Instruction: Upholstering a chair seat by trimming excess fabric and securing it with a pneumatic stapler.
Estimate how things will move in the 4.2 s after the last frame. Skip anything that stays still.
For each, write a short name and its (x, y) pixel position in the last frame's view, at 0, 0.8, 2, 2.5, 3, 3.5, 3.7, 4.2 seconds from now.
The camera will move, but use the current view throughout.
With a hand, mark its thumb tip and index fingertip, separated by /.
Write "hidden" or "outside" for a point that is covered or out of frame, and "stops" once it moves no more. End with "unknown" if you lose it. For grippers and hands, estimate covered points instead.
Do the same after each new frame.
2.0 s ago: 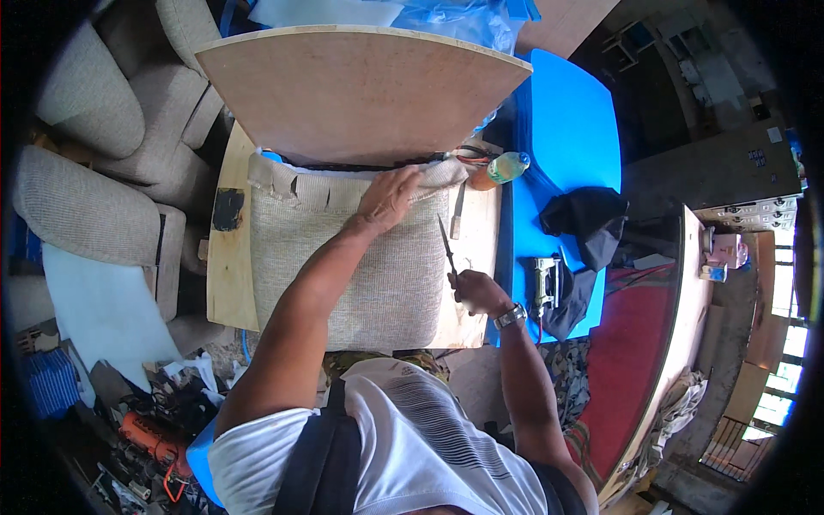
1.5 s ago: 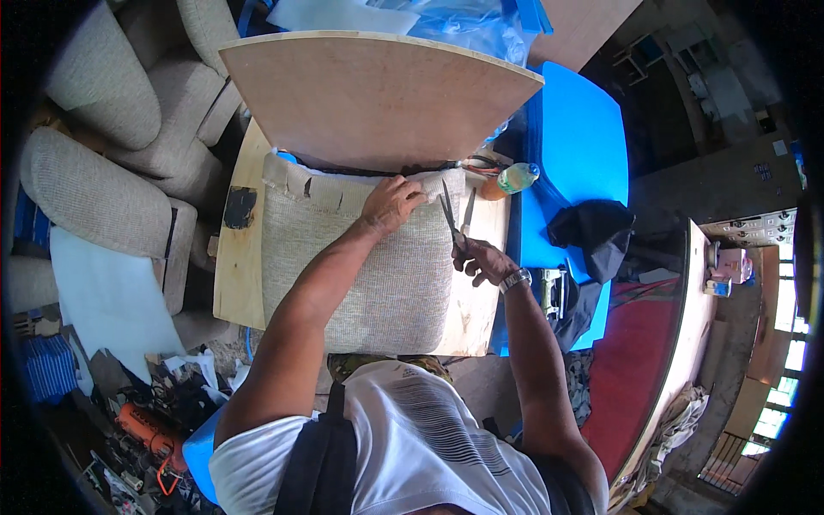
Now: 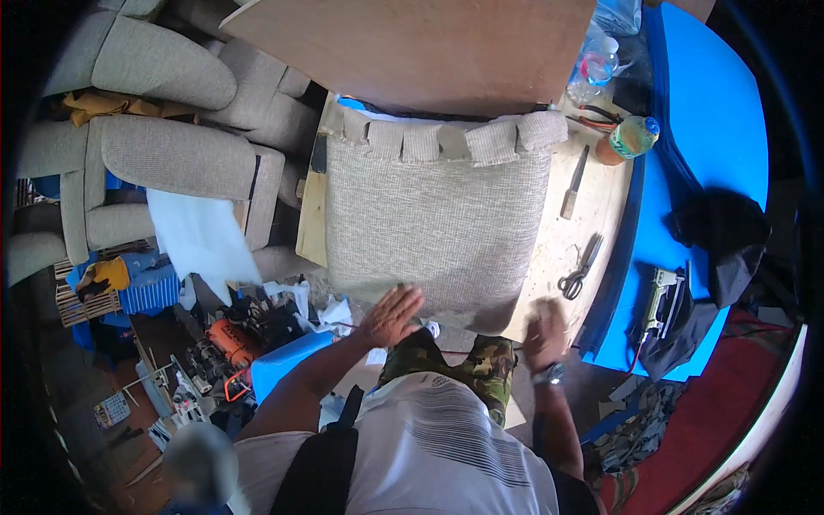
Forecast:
beige woven upholstery fabric: (435, 219) (398, 201) (423, 179) (413, 186) (410, 182) (417, 188) (410, 191) (415, 180)
left hand: (414, 329)/(419, 300) (422, 223)/(415, 183) (427, 112)/(421, 87) (417, 115)/(392, 94) (399, 111)/(368, 101) (390, 104)/(379, 92) (390, 93)/(388, 87) (394, 94)/(393, 92)
right hand: (531, 323)/(538, 304) (427, 207)/(432, 176) (431, 123)/(434, 95) (431, 133)/(432, 104) (425, 129)/(429, 101) (423, 128)/(426, 100) (430, 127)/(428, 97) (433, 127)/(434, 96)

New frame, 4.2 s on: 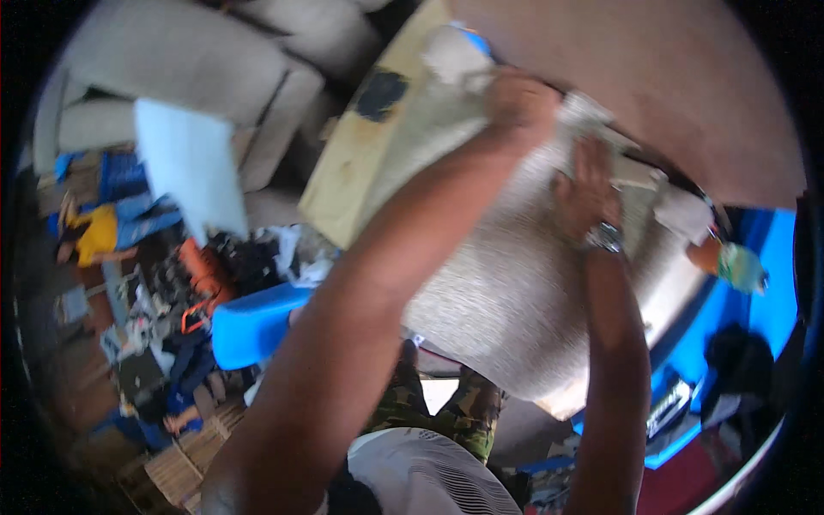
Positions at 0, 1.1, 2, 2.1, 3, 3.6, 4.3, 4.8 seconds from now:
beige woven upholstery fabric: (509, 225) (510, 255) (511, 250) (512, 249) (510, 245) (474, 232) (451, 248) (456, 251)
left hand: (545, 108)/(542, 103) (572, 137)/(559, 135) (561, 143)/(549, 142) (562, 143)/(550, 142) (564, 136)/(554, 130) (423, 236)/(420, 175) (394, 240)/(385, 183) (394, 239)/(381, 182)
right hand: (568, 178)/(588, 141) (582, 169)/(596, 148) (576, 170)/(588, 145) (576, 170)/(589, 144) (577, 167)/(591, 146) (582, 169)/(596, 131) (564, 172)/(581, 137) (567, 169)/(585, 136)

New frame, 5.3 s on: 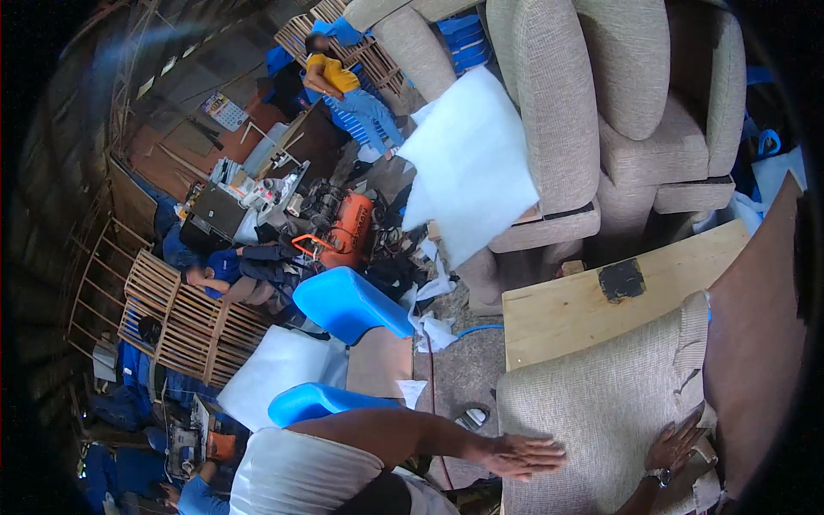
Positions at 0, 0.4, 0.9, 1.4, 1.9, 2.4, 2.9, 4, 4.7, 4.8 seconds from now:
beige woven upholstery fabric: (605, 425) (607, 430) (596, 448) (582, 425) (623, 449) (622, 446) (604, 455) (578, 499) outside outside
left hand: (530, 481)/(562, 465) (542, 487)/(576, 469) (623, 440)/(644, 415) (647, 398)/(647, 392) (674, 410)/(689, 376) (682, 414)/(700, 391) (685, 402)/(696, 401) (670, 464)/(667, 464) outside (672, 497)/(687, 495)
right hand: (675, 429)/(697, 414) (676, 431)/(700, 416) (667, 417)/(683, 404) (656, 419)/(669, 415) (670, 429)/(692, 419) (670, 427)/(689, 419) (672, 423)/(690, 415) (627, 495)/(652, 483) outside outside

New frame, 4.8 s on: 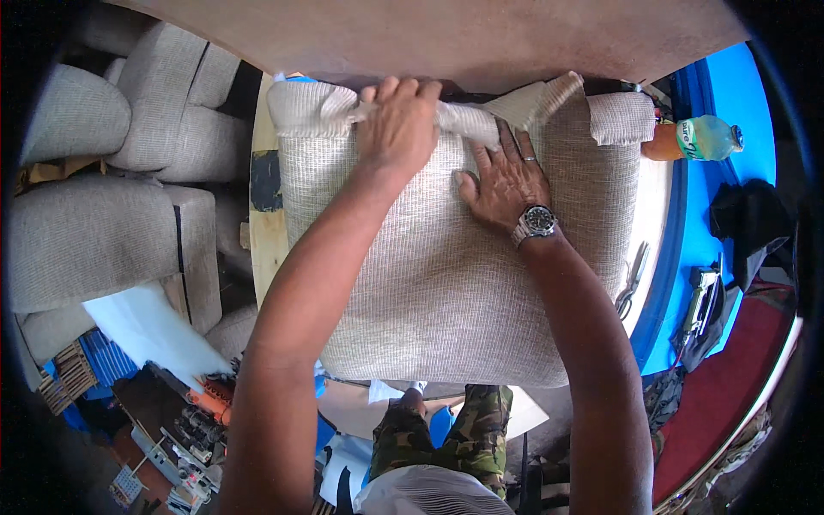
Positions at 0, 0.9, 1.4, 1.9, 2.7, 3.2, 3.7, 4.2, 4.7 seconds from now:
beige woven upholstery fabric: (457, 242) (359, 220) (355, 224) (352, 203) (373, 208) (365, 207) (359, 204) (369, 191) (368, 206)
left hand: (427, 126)/(437, 92) (344, 105)/(339, 88) (346, 106)/(341, 88) (337, 84)/(340, 72) (352, 206)/(345, 162) (368, 116)/(363, 81) (363, 106)/(358, 76) (366, 108)/(362, 81) (360, 116)/(353, 91)
right hand: (463, 175)/(479, 138) (357, 155)/(359, 118) (352, 169)/(363, 124) (370, 129)/(380, 101) (370, 109)/(380, 81) (378, 107)/(382, 78) (361, 120)/(360, 85) (378, 100)/(388, 75) (363, 165)/(369, 123)

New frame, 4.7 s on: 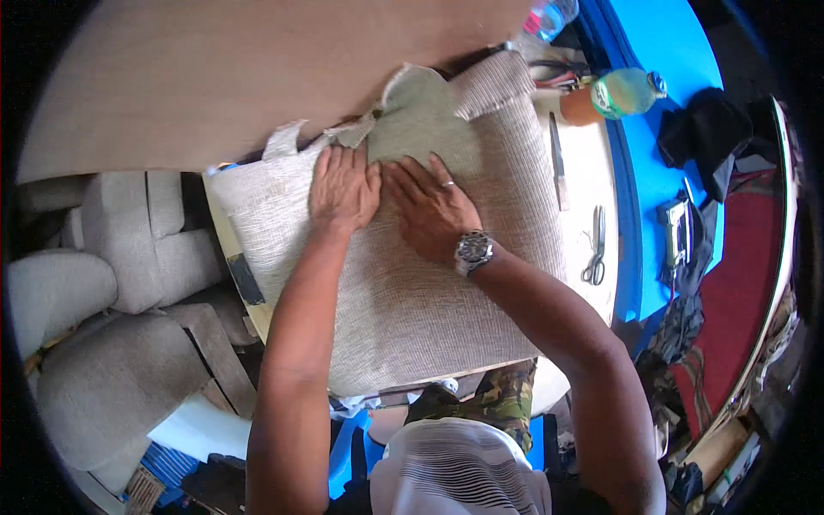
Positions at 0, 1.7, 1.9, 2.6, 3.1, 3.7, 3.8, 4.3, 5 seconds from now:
beige woven upholstery fabric: (406, 245) (450, 195) (469, 179) (502, 167) (513, 180) (495, 188) (492, 193) (475, 192) (426, 186)
pneumatic stapler with red hose: (676, 236) (703, 196) (696, 102) outside outside (447, 1) (444, 0) (440, 23) (410, 41)
left hand: (370, 165)/(353, 142) (407, 107)/(385, 86) (435, 88)/(412, 80) (456, 50)/(427, 31) (455, 58)/(427, 41) (448, 64)/(419, 48) (444, 64)/(415, 46) (435, 71)/(408, 56) (340, 76)/(321, 70)
right hand: (393, 212)/(385, 173) (703, 228)/(704, 221) (717, 156)/(708, 123) (486, 8)/outside (475, 24)/outside (464, 27)/(444, 1) (457, 30)/(435, 3) (449, 43)/(436, 15) (427, 56)/(411, 32)

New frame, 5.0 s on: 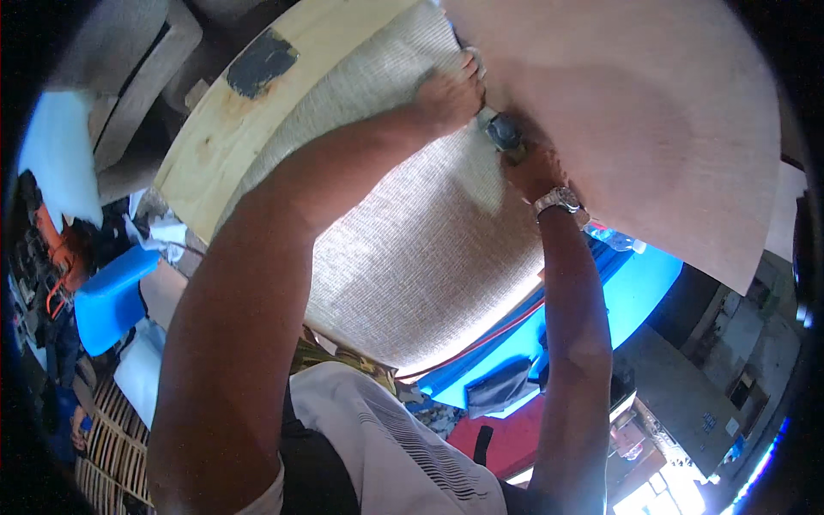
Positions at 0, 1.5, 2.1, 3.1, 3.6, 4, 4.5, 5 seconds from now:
beige woven upholstery fabric: (406, 200) (401, 204) (401, 208) (411, 198) (406, 199) (407, 203) (403, 201) (387, 190)
pneumatic stapler with red hose: (506, 135) (509, 138) (510, 135) (494, 120) (495, 120) (492, 132) (480, 116) (497, 115)
left hand: (465, 101)/(466, 84) (465, 95)/(459, 96) (459, 99)/(454, 97) (460, 74)/(458, 71) (458, 77)/(450, 81) (459, 83)/(452, 86) (463, 82)/(455, 87) (438, 61)/(446, 33)
right hand: (501, 158)/(514, 136) (504, 156)/(516, 124) (498, 156)/(520, 147) (494, 139)/(512, 123) (494, 144)/(509, 131) (497, 152)/(513, 134) (472, 139)/(496, 122) (487, 132)/(509, 124)

